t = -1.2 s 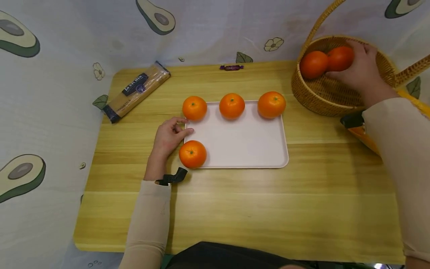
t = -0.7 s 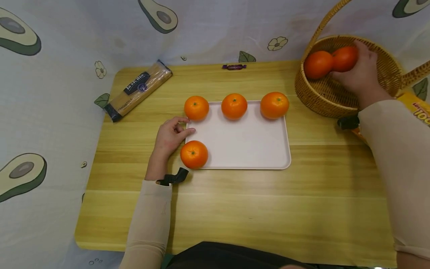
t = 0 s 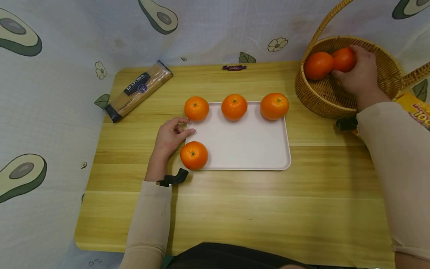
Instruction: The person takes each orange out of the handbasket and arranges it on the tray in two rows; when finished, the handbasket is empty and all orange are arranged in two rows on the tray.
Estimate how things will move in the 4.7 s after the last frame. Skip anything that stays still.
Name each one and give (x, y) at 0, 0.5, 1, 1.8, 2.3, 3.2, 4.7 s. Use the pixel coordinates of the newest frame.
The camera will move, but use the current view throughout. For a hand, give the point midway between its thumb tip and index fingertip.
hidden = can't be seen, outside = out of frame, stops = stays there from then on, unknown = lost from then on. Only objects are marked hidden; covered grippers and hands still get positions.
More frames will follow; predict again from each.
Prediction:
orange: (344, 60) (353, 52) (359, 45) (298, 89) (251, 131) (236, 147) (232, 154)
right hand: (355, 56) (365, 47) (372, 41) (309, 92) (261, 132) (245, 148) (244, 156)

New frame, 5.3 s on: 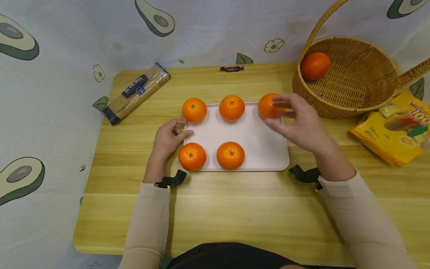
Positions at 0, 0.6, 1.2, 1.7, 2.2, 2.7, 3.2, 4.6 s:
orange: (315, 66) (315, 66) (316, 64) (315, 64) (324, 54) (328, 64) (300, 105) (275, 154)
right hand: (278, 110) (331, 53) (327, 56) (327, 57) (334, 49) (342, 59) (311, 104) (282, 156)

